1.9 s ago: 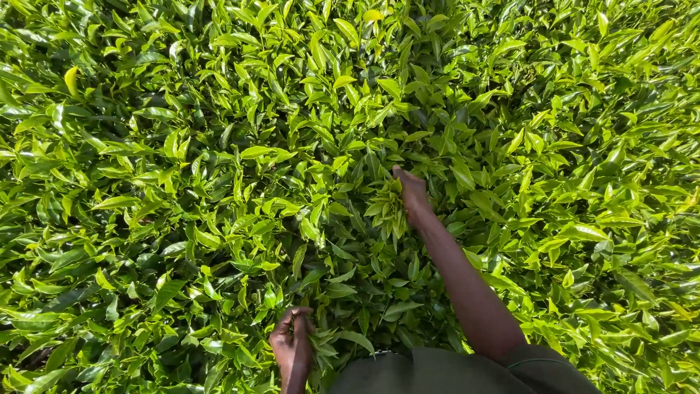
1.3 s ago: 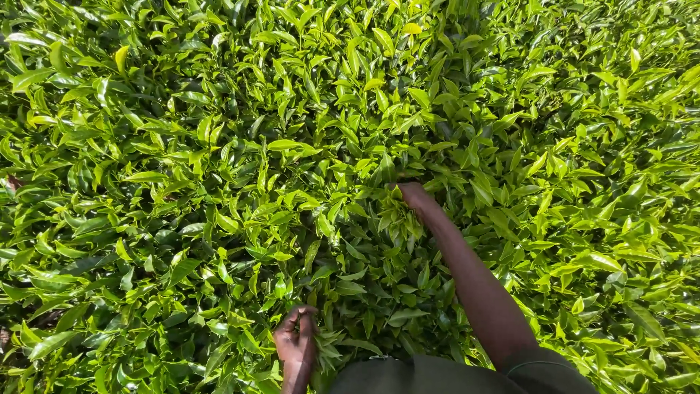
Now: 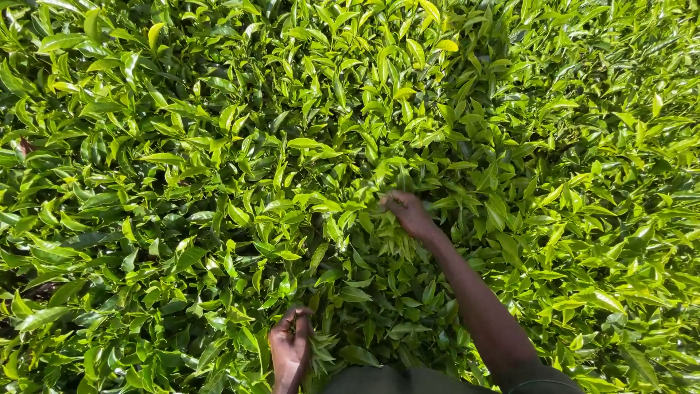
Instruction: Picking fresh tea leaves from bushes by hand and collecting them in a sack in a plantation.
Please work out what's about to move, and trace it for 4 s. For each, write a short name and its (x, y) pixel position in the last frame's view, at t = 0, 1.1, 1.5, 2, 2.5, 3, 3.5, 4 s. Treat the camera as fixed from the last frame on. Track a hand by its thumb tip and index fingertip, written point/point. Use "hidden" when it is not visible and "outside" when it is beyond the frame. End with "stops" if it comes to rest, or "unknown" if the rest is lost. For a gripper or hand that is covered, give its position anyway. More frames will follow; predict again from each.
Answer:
bunch of plucked tea leaves: (395, 234) (374, 219) (370, 216) (412, 263) (379, 236) (376, 226) (392, 240) (409, 286)
bunch of plucked tea leaves: (320, 349) (318, 326) (317, 324) (333, 245) (332, 275) (335, 267) (341, 252) (339, 254)
left hand: (300, 314)/(314, 315) (298, 301)/(313, 305) (302, 289)/(313, 288) (326, 206)/(334, 211) (310, 236)/(320, 245) (314, 234)/(324, 228) (319, 233)/(313, 211) (304, 222)/(318, 228)
right hand: (384, 197)/(380, 207) (393, 173)/(389, 175) (370, 179)/(374, 183) (393, 213)/(391, 210) (368, 204)/(365, 208) (363, 200)/(365, 192) (353, 225)/(342, 224) (382, 249)/(365, 245)

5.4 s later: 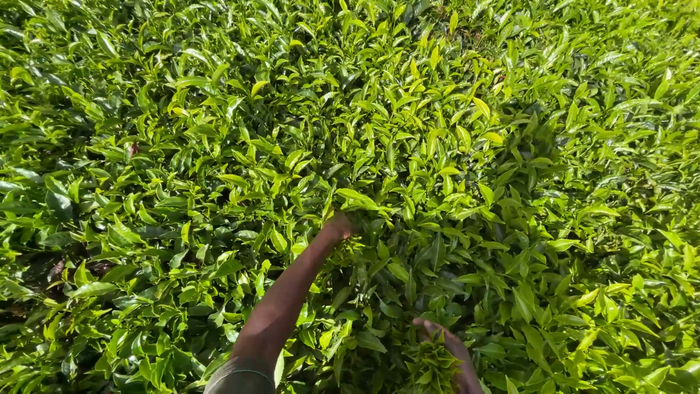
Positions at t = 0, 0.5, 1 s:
bunch of plucked tea leaves: (431, 362) (425, 356) (415, 350)
bunch of plucked tea leaves: (347, 251) (310, 229) (314, 228)
left hand: (365, 220)/(358, 229) (292, 184)/(293, 201) (297, 181)/(295, 207)
right hand: (428, 322)/(415, 322) (418, 320)/(408, 321) (411, 320)/(399, 323)

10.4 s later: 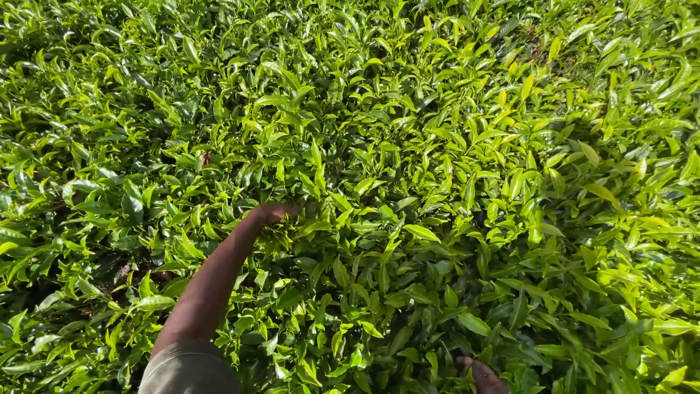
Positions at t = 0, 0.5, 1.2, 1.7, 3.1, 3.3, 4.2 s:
bunch of plucked tea leaves: (459, 385) outside outside outside outside outside outside
bunch of plucked tea leaves: (279, 234) (267, 232) (297, 251) (318, 285) (376, 332) (368, 343) outside
left hand: (301, 212)/(301, 212) (266, 192)/(275, 192) (306, 221)/(308, 224) (346, 256)/(344, 262) (407, 303)/(411, 270) (408, 336)/(409, 322) outside
right hand: (469, 357)/(468, 361) (470, 358)/(460, 355) (470, 372)/(458, 369) (470, 384)/(458, 378) outside outside outside

